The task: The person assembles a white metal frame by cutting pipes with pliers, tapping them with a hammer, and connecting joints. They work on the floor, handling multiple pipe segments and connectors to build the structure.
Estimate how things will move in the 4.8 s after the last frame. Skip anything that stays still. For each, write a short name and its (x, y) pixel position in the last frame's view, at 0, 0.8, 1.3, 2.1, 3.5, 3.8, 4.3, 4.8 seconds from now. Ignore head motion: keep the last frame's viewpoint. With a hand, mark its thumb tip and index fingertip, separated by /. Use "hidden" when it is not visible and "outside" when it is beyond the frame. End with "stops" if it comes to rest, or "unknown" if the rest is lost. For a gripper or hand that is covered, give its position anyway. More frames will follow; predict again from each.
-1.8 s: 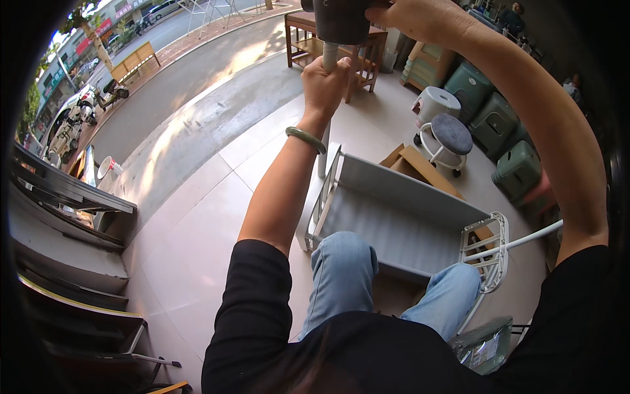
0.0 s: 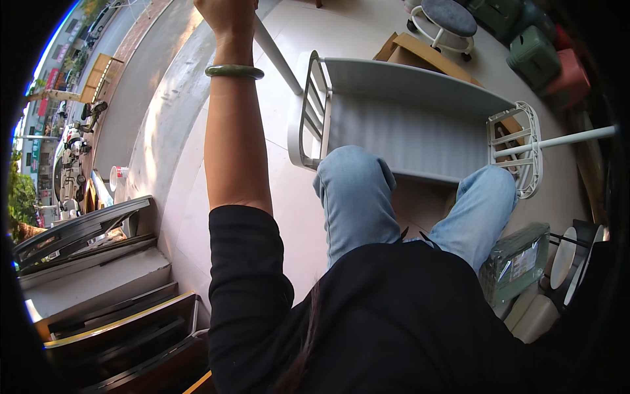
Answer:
black rubber mallet: hidden hidden hidden outside (480, 246) (464, 227) (469, 230) (469, 230)
white rack base with gray fabric basket: (406, 128) (417, 121) (412, 116) (409, 114) (408, 113) (426, 122) (384, 107) (356, 93)
left hand: outside outside/(261, 5) (255, 2)/(254, 16) outside/(284, 6) (358, 40)/(342, 39) (434, 174)/(441, 159) (387, 142)/(395, 140) (349, 138)/(364, 117)
right hand: outside (608, 220)/(606, 218) unknown

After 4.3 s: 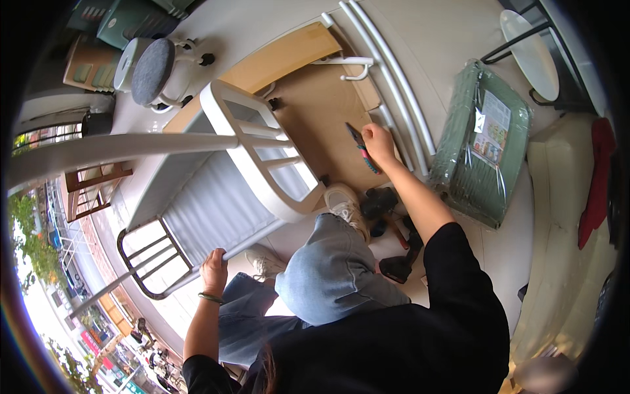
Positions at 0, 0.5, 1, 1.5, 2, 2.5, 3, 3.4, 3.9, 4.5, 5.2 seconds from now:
white rack base with gray fabric basket: (217, 202) (197, 216) (197, 216) (192, 220) (188, 212) (188, 207) (190, 199) stops
white tube with coat hooks: hidden (266, 92) (266, 92) (249, 91) (296, 113) (316, 116) (316, 116) (293, 159) (301, 158) (301, 157) (304, 163)
white tube with coat hooks: (343, 62) (343, 62) (343, 62) (343, 62) (343, 62) (342, 61) (311, 112) (306, 133) (333, 109) stops
long white pipe: (394, 84) (394, 84) (394, 84) (394, 84) (394, 84) (394, 84) (394, 84) (394, 84) (394, 84) (380, 70) (366, 65)
left hand: (223, 260)/(223, 254) (212, 280)/(202, 258) (254, 282)/(248, 273) (259, 285)/(252, 277) (255, 269)/(247, 262) (225, 242)/(202, 240) (316, 171)/(311, 170) (307, 158)/(296, 166) (316, 166)/(297, 157) (309, 156)/(289, 144) (287, 164)/(281, 153)
right hand: (365, 133)/(365, 134) (298, 197)/(294, 187) (316, 93)/(320, 82) (276, 74)/(276, 63) (327, 117)/(328, 110) (354, 77)/(356, 58) (335, 129)/(337, 120) (318, 164)/(325, 160) (378, 131)/(383, 129) (402, 147)/(411, 154) (382, 139)/(393, 148)

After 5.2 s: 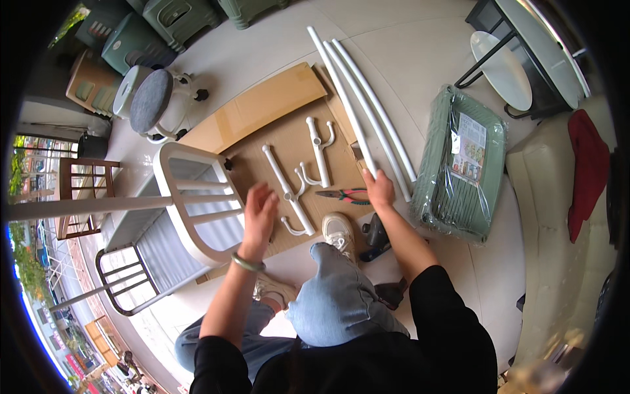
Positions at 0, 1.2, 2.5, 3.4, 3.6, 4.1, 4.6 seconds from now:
black rubber mallet: (376, 232) (376, 232) (380, 231) hidden hidden (413, 286) hidden
long white pipe: (346, 100) (260, 141) (178, 205) (220, 158) (226, 147) (219, 125) (200, 137)
left hand: (274, 194)/(269, 184) (221, 95)/(238, 96) (156, 198)/(176, 199) (222, 148)/(221, 159) (231, 146)/(228, 154) (201, 137)/(209, 150) (153, 147)/(174, 154)
right hand: (364, 170)/(375, 179) (309, 204)/(316, 199) (392, 243)/(396, 233) (412, 253)/(416, 256) (432, 267)/(433, 271) (448, 215)/(449, 214) (496, 378)/(481, 294)

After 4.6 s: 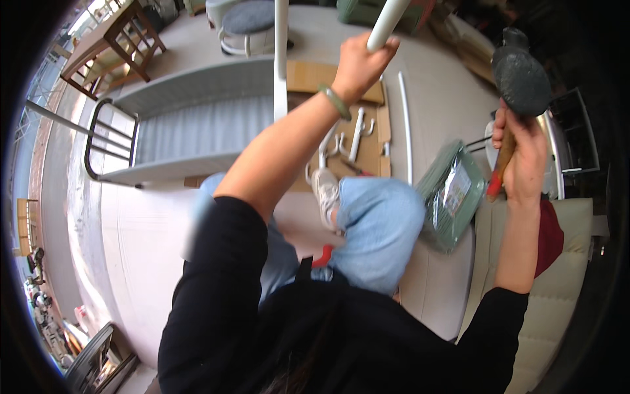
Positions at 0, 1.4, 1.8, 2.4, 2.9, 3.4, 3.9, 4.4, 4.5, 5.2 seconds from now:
black rubber mallet: (520, 84) outside (440, 12) (428, 88) (410, 152) (413, 111) hidden hidden hidden hidden
white tube with coat hooks: (358, 130) (358, 130) (358, 130) (358, 130) (358, 130) (362, 126) (461, 96) outside outside outside
long white pipe: (366, 59) (365, 65) (364, 65) (363, 64) (353, 67) (359, 67) (365, 58) (378, 57) (374, 62) (366, 69)
left hand: (395, 43)/(380, 52) (391, 53)/(376, 64) (393, 52)/(377, 66) (387, 51)/(376, 66) (365, 50)/(352, 66) (368, 51)/(350, 67) (388, 61)/(376, 56) outside outside outside

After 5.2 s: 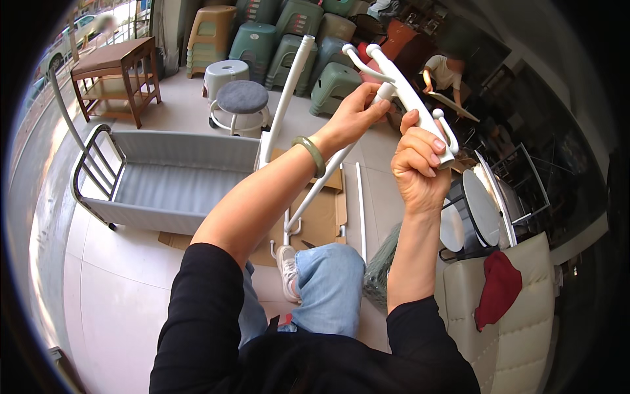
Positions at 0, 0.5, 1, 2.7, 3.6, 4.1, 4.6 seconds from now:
white tube with coat hooks: (405, 93) (404, 92) (409, 94) (423, 87) (410, 84) (402, 92) (396, 101)
long white pipe: (337, 160) (337, 161) (352, 150) (362, 131) (350, 142) (323, 167) (339, 155)
left hand: (388, 102)/(389, 95) (391, 104)/(386, 92) (389, 99)/(384, 89) (394, 106)/(389, 98) (393, 100)/(383, 91) (389, 94)/(384, 85) (387, 87)/(382, 90)
right hand: (438, 122)/(416, 111) (441, 123)/(420, 109) (493, 132)/(491, 119) (407, 95)/(398, 64) (396, 91)/(389, 59) (385, 73)/(390, 60) (454, 115)/(445, 102)

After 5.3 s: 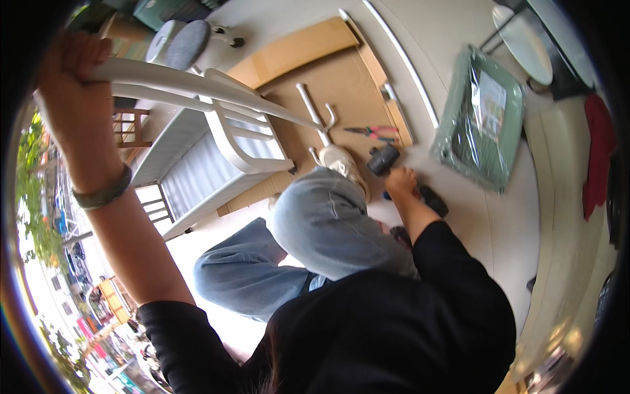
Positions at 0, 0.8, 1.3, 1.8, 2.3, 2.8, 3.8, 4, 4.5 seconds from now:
white tube with coat hooks: outside (96, 22) hidden hidden hidden hidden hidden hidden outside
long white pipe: (182, 83) (166, 103) (207, 108) (217, 99) (224, 103) (236, 55) (235, 51) (239, 51) (233, 50)
right hand: (394, 172)/(400, 171) outside unknown

